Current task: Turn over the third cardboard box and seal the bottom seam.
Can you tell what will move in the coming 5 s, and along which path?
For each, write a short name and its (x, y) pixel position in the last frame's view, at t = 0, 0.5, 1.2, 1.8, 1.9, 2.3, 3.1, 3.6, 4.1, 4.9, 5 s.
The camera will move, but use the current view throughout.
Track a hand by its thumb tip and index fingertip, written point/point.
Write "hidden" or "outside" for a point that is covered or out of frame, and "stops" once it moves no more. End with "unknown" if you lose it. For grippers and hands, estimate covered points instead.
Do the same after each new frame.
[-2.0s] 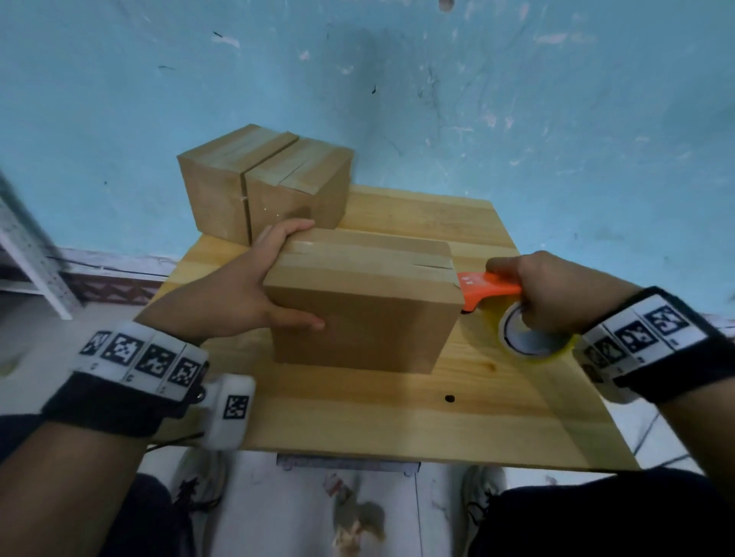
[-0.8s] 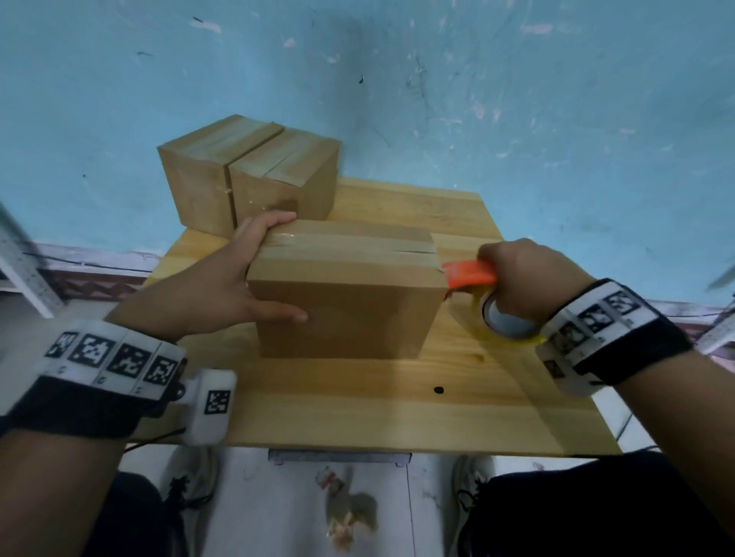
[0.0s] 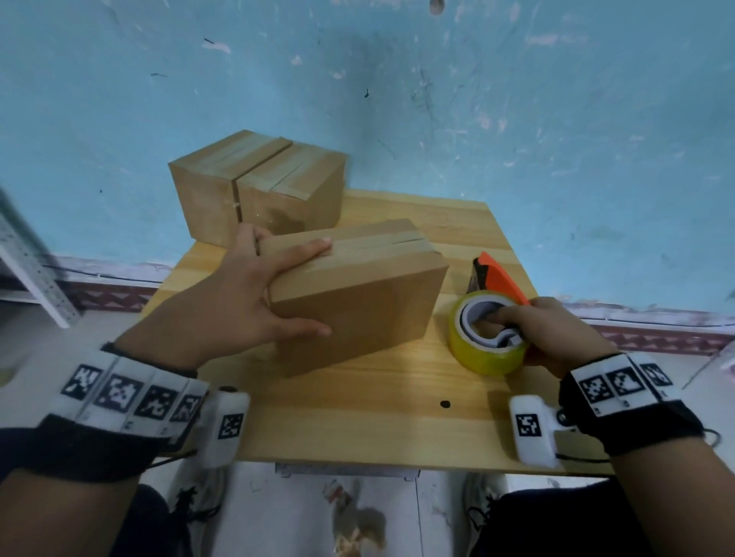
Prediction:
taped cardboard box: (354, 295) (373, 287) (357, 270) stops
orange tape dispenser with roll: (489, 318) (500, 286) (454, 230) (442, 247) (441, 247) (445, 248) (433, 253) (456, 266) (483, 273) (494, 288) (492, 292)
left hand: (325, 340)/(332, 240) (365, 347)/(368, 239) (325, 232)/(348, 243) (340, 227)/(372, 231) (345, 224)/(378, 231) (343, 258)/(363, 248) (310, 242)/(274, 217) (288, 249)/(262, 244) (266, 250)/(238, 253) (281, 244)/(239, 240) (287, 256)/(266, 264)
right hand: (489, 322)/(493, 331) (504, 306)/(497, 292) (481, 247)/(457, 188) (462, 267)/(439, 206) (462, 266)/(442, 206) (461, 267)/(443, 208) (475, 270)/(434, 214) (480, 282)/(454, 242) (517, 290)/(483, 245) (519, 309)/(493, 270) (512, 311)/(487, 275)

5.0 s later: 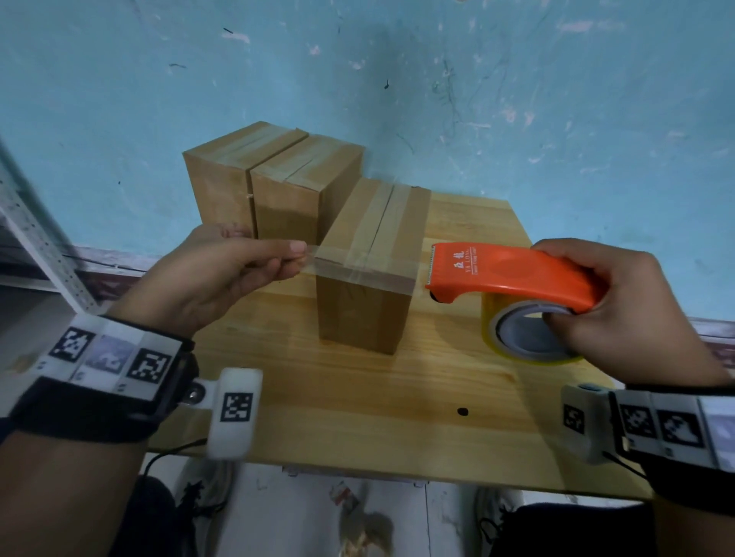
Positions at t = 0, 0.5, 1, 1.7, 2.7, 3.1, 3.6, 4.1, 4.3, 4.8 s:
orange tape dispenser with roll: (521, 292) (503, 302) (514, 303) (479, 309) (535, 324) (497, 333) (444, 277) (465, 320) (475, 319) (464, 346)
left hand: (299, 248)/(277, 255) (303, 245)/(272, 233) (319, 269)/(325, 279) (372, 297)/(398, 237) (370, 286)/(397, 242) (362, 292)/(398, 242) (369, 312)/(397, 240) (363, 312)/(394, 237) (363, 315)/(393, 237) (360, 309)/(387, 225)
right hand: (542, 314)/(518, 273) (536, 323)/(507, 276) (540, 324)/(516, 278) (495, 332)/(490, 293) (575, 342)/(549, 319) (549, 336)/(524, 323) (481, 252)/(473, 244) (490, 305)/(482, 298) (491, 323)/(508, 331) (430, 303)/(424, 267)

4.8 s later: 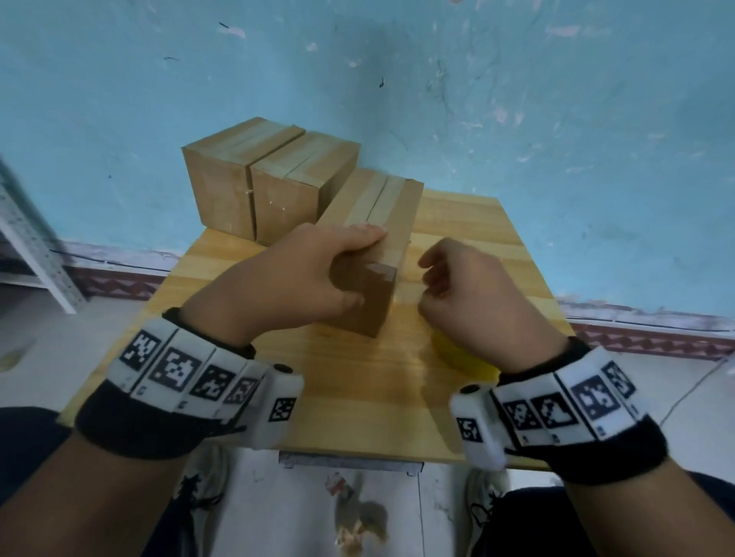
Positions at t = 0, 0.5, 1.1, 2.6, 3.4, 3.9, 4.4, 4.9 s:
left hand: (363, 300)/(387, 221) (303, 297)/(351, 232) (346, 268)/(356, 231) (314, 271)/(318, 262) (311, 277)/(315, 262) (315, 275)/(315, 261) (312, 272)/(317, 265) (306, 268)/(316, 268)
right hand: (428, 295)/(422, 261) (398, 339)/(409, 236) (374, 352)/(407, 225) (413, 276)/(418, 287) (418, 302)/(411, 271) (423, 294)/(404, 266) (429, 282)/(403, 255) (429, 286)/(415, 231)

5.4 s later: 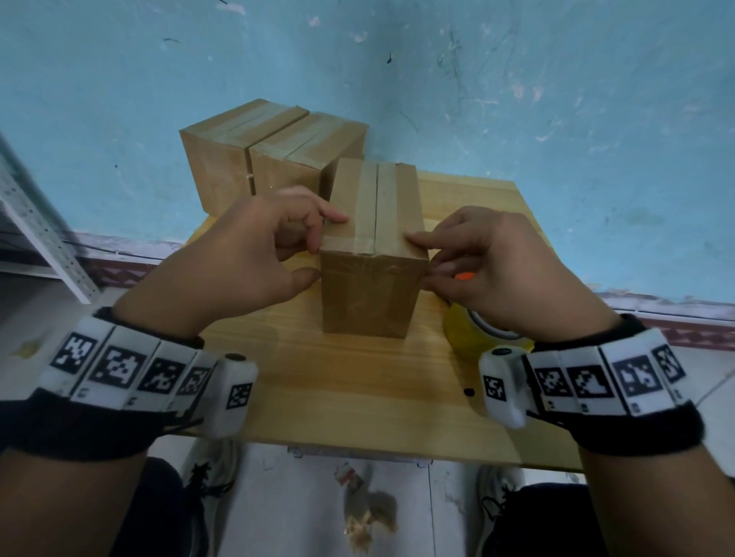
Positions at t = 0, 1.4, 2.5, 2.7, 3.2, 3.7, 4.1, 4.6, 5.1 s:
taped cardboard box: (373, 248) (383, 243) (365, 265) (355, 265) (367, 262) stops
left hand: (318, 276)/(315, 257) (342, 246)/(321, 192) (297, 204)/(308, 203) (310, 198)/(310, 185) (331, 199)/(302, 200) (335, 197)/(301, 197) (332, 199)/(297, 193) (327, 197)/(289, 194) (323, 197)/(296, 186)
right hand: (421, 282)/(404, 236) (394, 269)/(395, 227) (371, 202)/(434, 225) (353, 198)/(428, 229) (435, 203)/(429, 247) (457, 214)/(438, 242) (446, 206)/(430, 245) (453, 201)/(439, 257) (418, 240)/(425, 257)

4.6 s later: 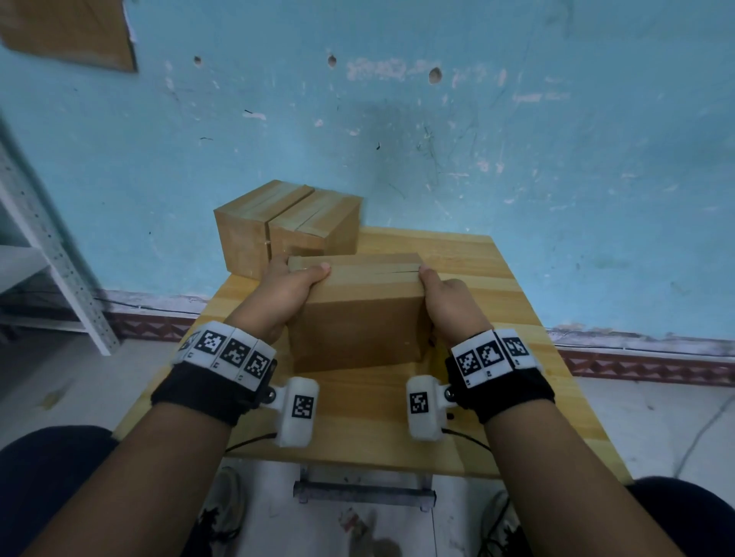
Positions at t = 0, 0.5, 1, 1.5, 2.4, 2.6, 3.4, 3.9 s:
taped cardboard box: (358, 310) (360, 308) (360, 308) (360, 309) (374, 290) (375, 268) (373, 259) (390, 247)
taped cardboard box: (250, 227) (250, 227) (250, 227) (250, 227) (250, 227) (250, 227) (267, 211) (287, 221)
taped cardboard box: (314, 226) (314, 226) (314, 226) (314, 226) (314, 226) (314, 226) (311, 237) (336, 236)
left hand: (329, 262)/(299, 258) (326, 261)/(305, 253) (327, 263)/(309, 255) (327, 261)/(296, 254) (342, 284)/(322, 276) (359, 305)/(324, 278) (286, 266)/(282, 203) (314, 253)/(309, 208)
right hand: (423, 262)/(415, 305) (397, 292)/(404, 305) (394, 292)/(399, 314) (397, 293)/(402, 315) (365, 262)/(418, 278) (359, 292)/(402, 273) (355, 291)/(364, 231) (378, 276)/(380, 219)

